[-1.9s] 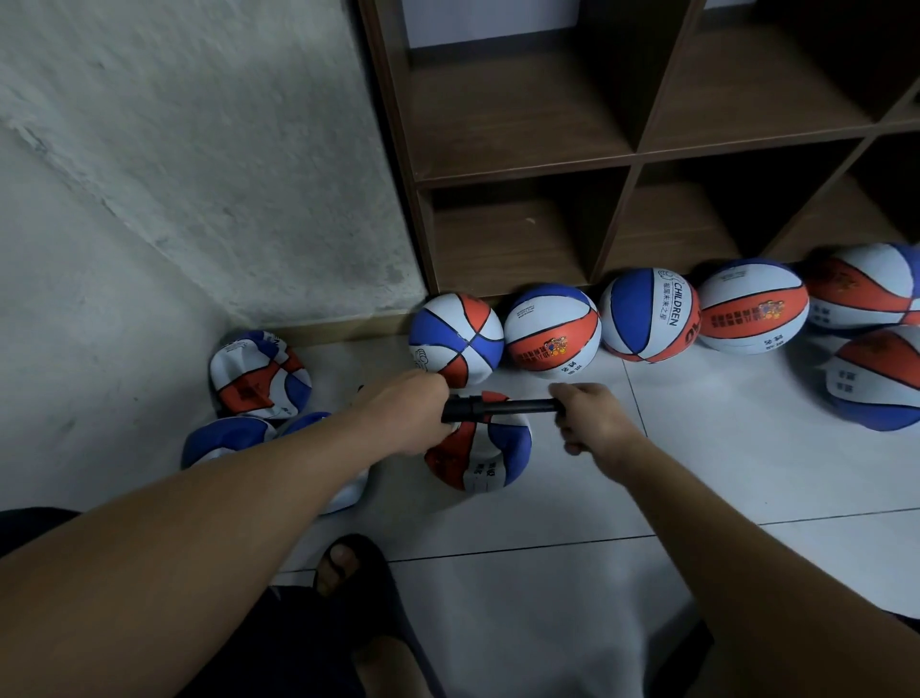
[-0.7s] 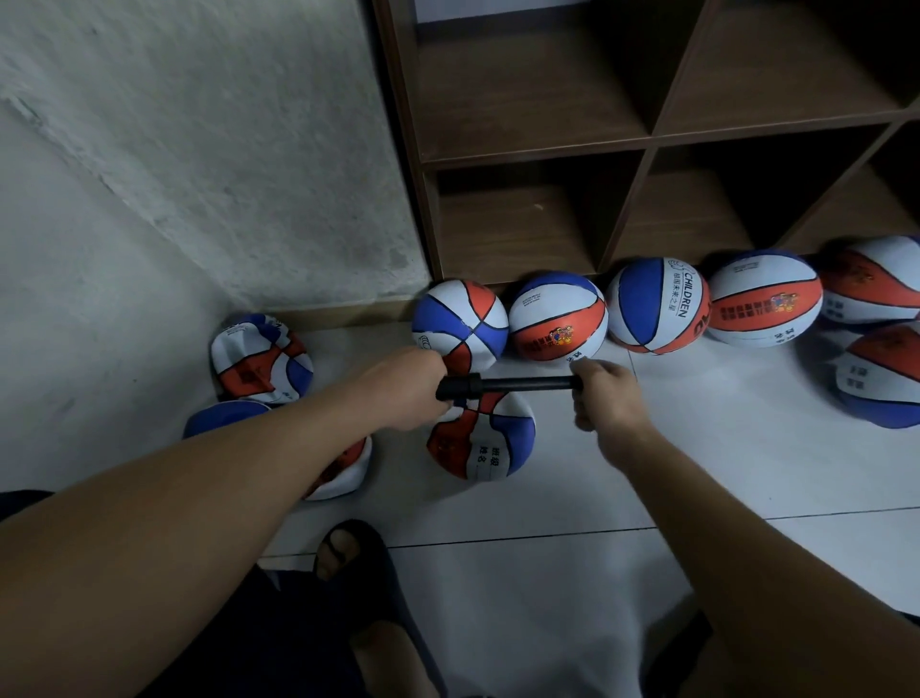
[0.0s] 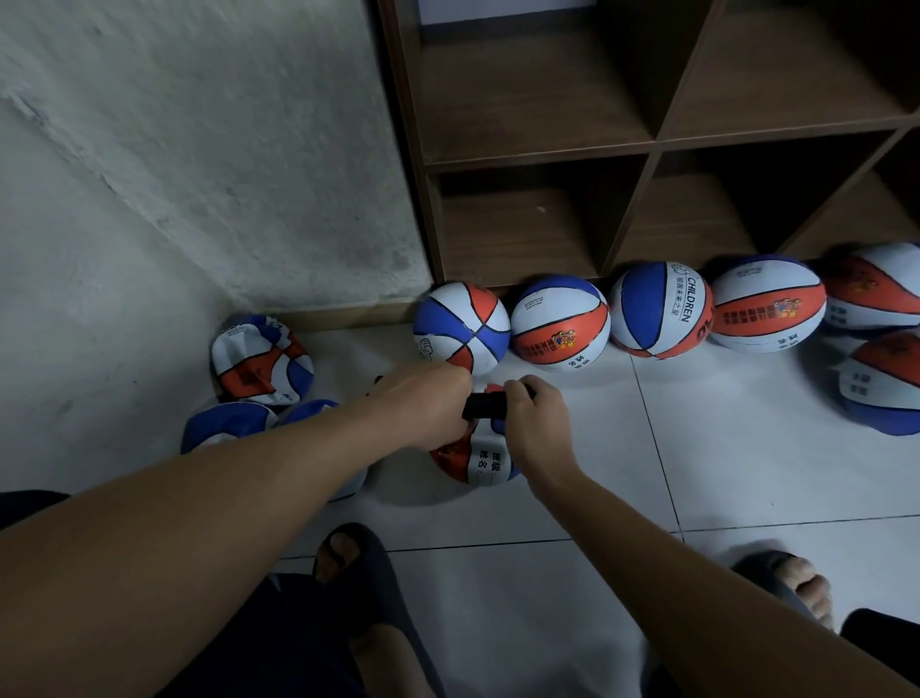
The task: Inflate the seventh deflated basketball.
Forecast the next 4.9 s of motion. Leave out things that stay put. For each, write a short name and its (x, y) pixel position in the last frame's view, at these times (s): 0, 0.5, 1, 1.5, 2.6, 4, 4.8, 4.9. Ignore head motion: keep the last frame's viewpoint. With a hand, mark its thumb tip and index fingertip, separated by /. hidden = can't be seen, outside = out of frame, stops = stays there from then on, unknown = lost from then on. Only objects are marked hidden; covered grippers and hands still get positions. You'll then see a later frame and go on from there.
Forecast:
black hand pump: (479, 406) (456, 383) (479, 406) (470, 397) (474, 428) (458, 412) (480, 418) (478, 415)
left hand: (455, 413)/(444, 416) (437, 396)/(420, 404) (462, 412)/(446, 416) (460, 411)/(440, 412) (466, 447)/(451, 441) (444, 430)/(427, 428) (473, 435)/(449, 431) (471, 434)/(451, 430)
right hand: (513, 387)/(503, 405) (578, 361)/(581, 377) (513, 385)/(506, 405) (540, 380)/(543, 404) (509, 409)/(507, 431) (573, 387)/(573, 411) (510, 400)/(502, 419) (516, 401)/(514, 420)

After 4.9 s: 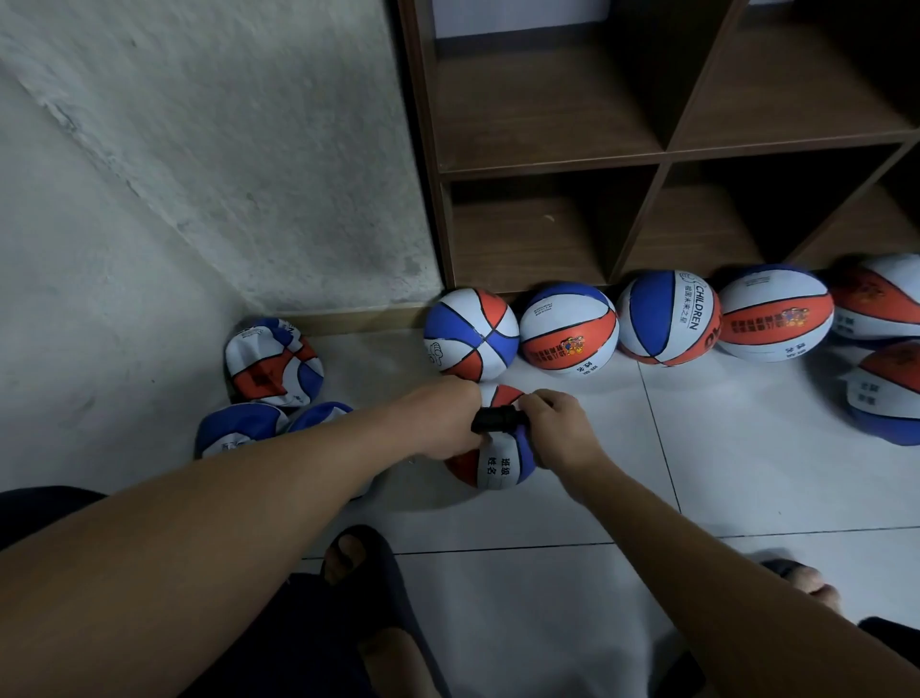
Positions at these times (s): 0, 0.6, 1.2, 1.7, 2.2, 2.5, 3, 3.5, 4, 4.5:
black hand pump: (489, 419) (489, 414) (486, 418) (481, 416) (488, 423) (466, 412) (489, 425) (485, 418) (485, 417) (490, 428)
left hand: (482, 437)/(462, 433) (477, 424)/(457, 426) (470, 430)/(454, 425) (466, 422)/(448, 423) (469, 433)/(458, 434) (452, 428)/(435, 428) (474, 430)/(460, 431) (472, 429)/(457, 429) (468, 427)/(452, 425) (471, 438)/(459, 439)
right hand: (527, 406)/(524, 424) (539, 396)/(543, 416) (549, 400)/(549, 419) (552, 405)/(551, 426) (521, 405)/(513, 427) (578, 397)/(576, 422) (533, 404)/(521, 427) (539, 398)/(533, 422) (567, 397)/(563, 421) (524, 404)/(514, 429)

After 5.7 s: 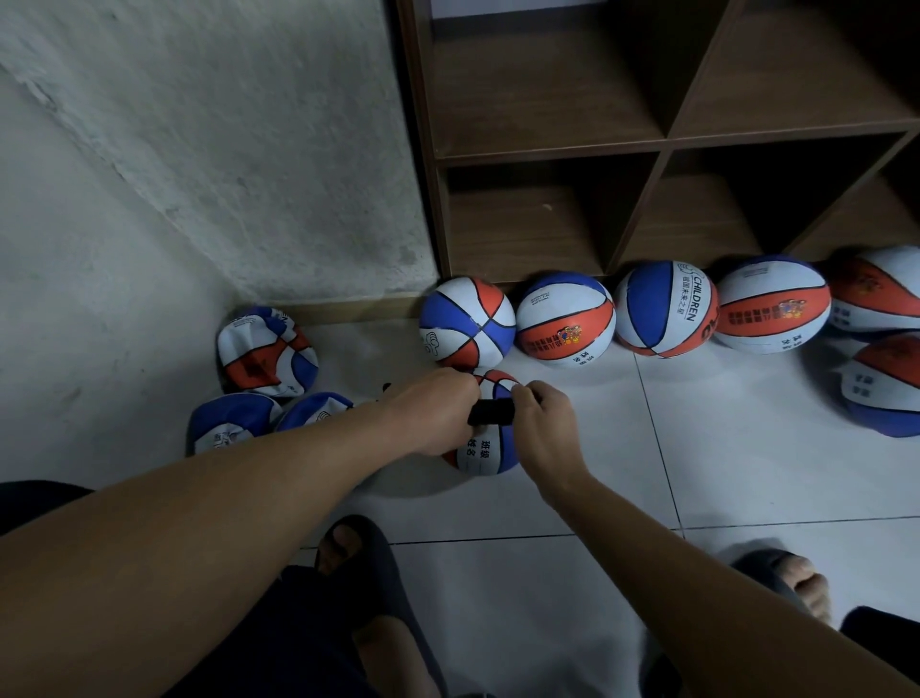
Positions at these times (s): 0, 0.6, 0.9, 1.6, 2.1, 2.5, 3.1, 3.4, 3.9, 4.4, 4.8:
black hand pump: (487, 412) (466, 403) (482, 409) (456, 407) (484, 416) (484, 416) (466, 403) (486, 412) (467, 398) (480, 410) (486, 410)
left hand: (462, 421)/(452, 424) (454, 417)/(435, 419) (450, 415)/(447, 419) (441, 430)/(421, 424) (455, 421)/(449, 422) (459, 425)/(451, 427) (438, 410)/(432, 415) (455, 415)/(448, 419) (443, 407)/(433, 415) (466, 419)/(450, 425) (467, 417)/(453, 422)
right hand: (518, 388)/(509, 410) (576, 383)/(577, 401) (524, 395)/(518, 415) (570, 393)/(570, 415) (528, 402)/(519, 424) (516, 400)/(508, 422) (560, 391)/(557, 414) (522, 393)/(517, 415) (556, 380)/(557, 403) (532, 394)/(526, 418) (517, 392)/(507, 412)

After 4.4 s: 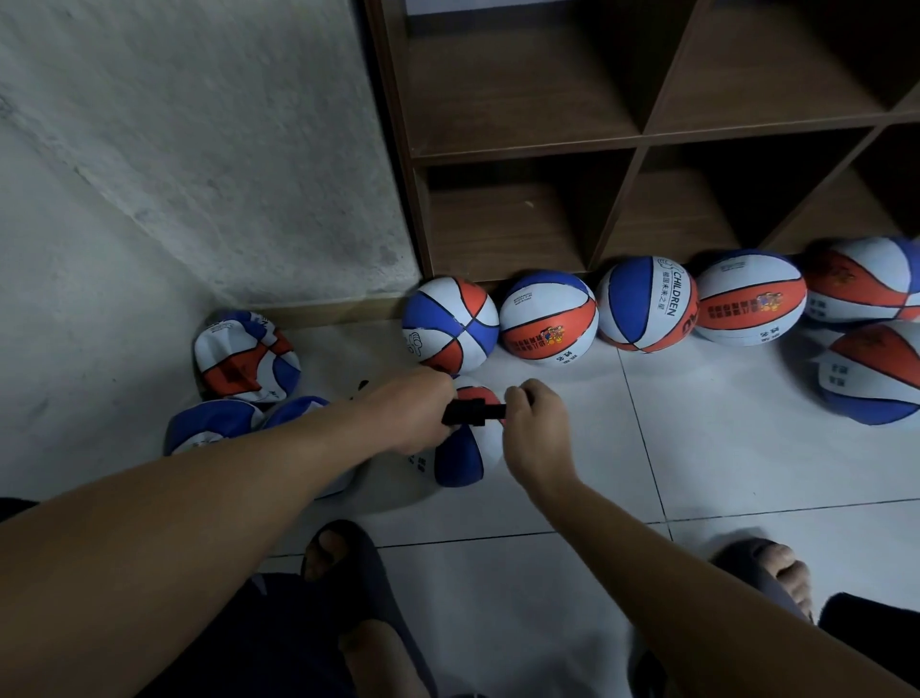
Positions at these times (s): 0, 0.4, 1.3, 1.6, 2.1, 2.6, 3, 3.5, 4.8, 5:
right hand: (514, 394)/(509, 418) (500, 393)/(490, 413) (505, 389)/(500, 410) (506, 388)/(504, 409) (572, 368)/(574, 391) (504, 378)/(501, 398) (536, 376)/(534, 397) (527, 379)/(522, 399) (512, 373)/(502, 394) (510, 371)/(501, 387)

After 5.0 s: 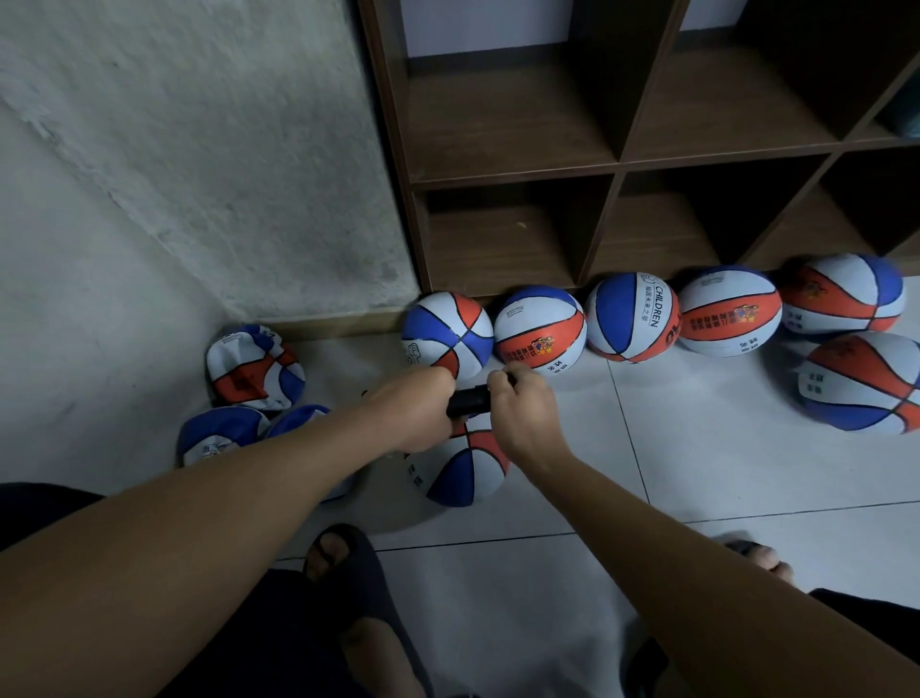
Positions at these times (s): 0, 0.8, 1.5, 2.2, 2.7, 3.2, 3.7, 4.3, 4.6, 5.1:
black hand pump: (464, 403) (464, 403) (451, 395) (471, 415) (446, 393) (464, 396) (407, 386) (359, 413) (391, 405) (403, 398)
red, white and blue basketball: (459, 456) (459, 456) (459, 456) (459, 456) (459, 456) (459, 456) (459, 456) (408, 498) (416, 502) (420, 509)
left hand: (455, 416)/(438, 418) (447, 410)/(431, 416) (440, 408)/(422, 412) (450, 424)/(441, 425) (429, 408)/(416, 412) (455, 405)/(436, 407) (394, 404)/(377, 412) (379, 420)/(354, 457) (400, 434)/(395, 447) (402, 425)/(388, 421)
right hand: (500, 375)/(491, 390) (530, 376)/(525, 396) (547, 372)/(547, 393) (500, 395)/(498, 414) (561, 369)/(561, 394) (497, 369)/(491, 385) (469, 369)/(476, 392) (427, 542)/(438, 449) (405, 535)/(442, 435) (400, 547)/(433, 446)

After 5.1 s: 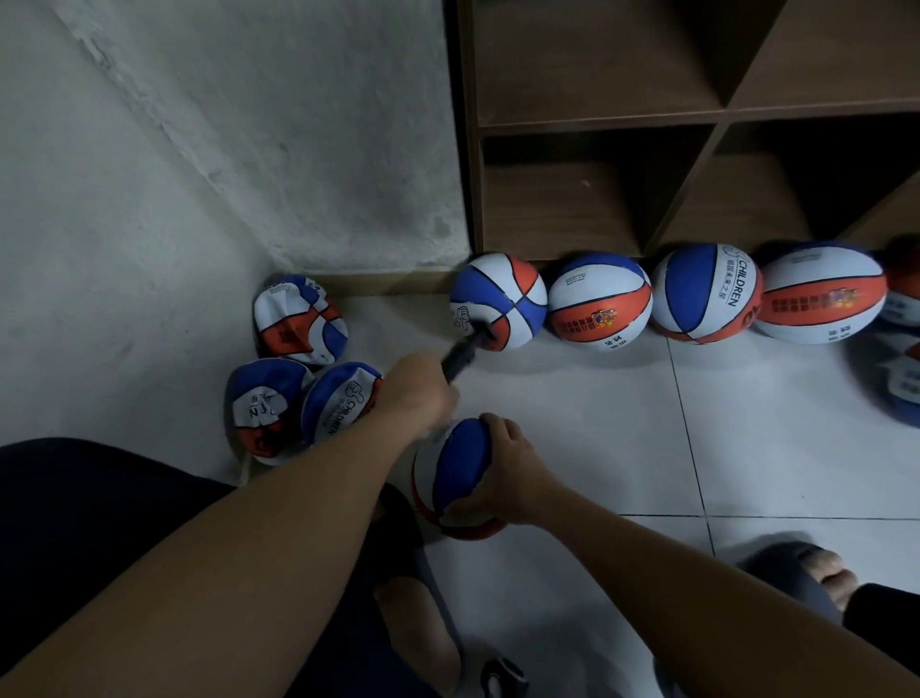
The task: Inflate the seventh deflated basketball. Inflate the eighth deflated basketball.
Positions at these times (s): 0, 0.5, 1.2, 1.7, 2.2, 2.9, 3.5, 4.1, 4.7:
black hand pump: (453, 363) (542, 251) (659, 244) (496, 213) (235, 282) (237, 265) (371, 231) (487, 213) (506, 215)
red, white and blue basketball: (466, 478) (607, 430) (824, 390) (808, 397) stops
red, white and blue basketball: (342, 404) (342, 404) (342, 404) (342, 404) (362, 412) (376, 433) (452, 443) (552, 371) (536, 373)
left hand: (450, 391)/(436, 385) (546, 291)/(514, 293) (665, 277)/(635, 279) (502, 254)/(477, 254) (247, 319)/(223, 326) (250, 303)/(228, 306) (373, 278)/(350, 271) (510, 245)/(479, 254) (530, 242)/(496, 252)
right hand: (444, 514)/(479, 415) (583, 455)/(631, 371) (786, 398)/(878, 356) (631, 343)/(632, 342) (362, 400)/(371, 368) (361, 388)/(371, 384) (443, 424)/(434, 375) (580, 353)/(583, 293) (567, 317)/(556, 304)

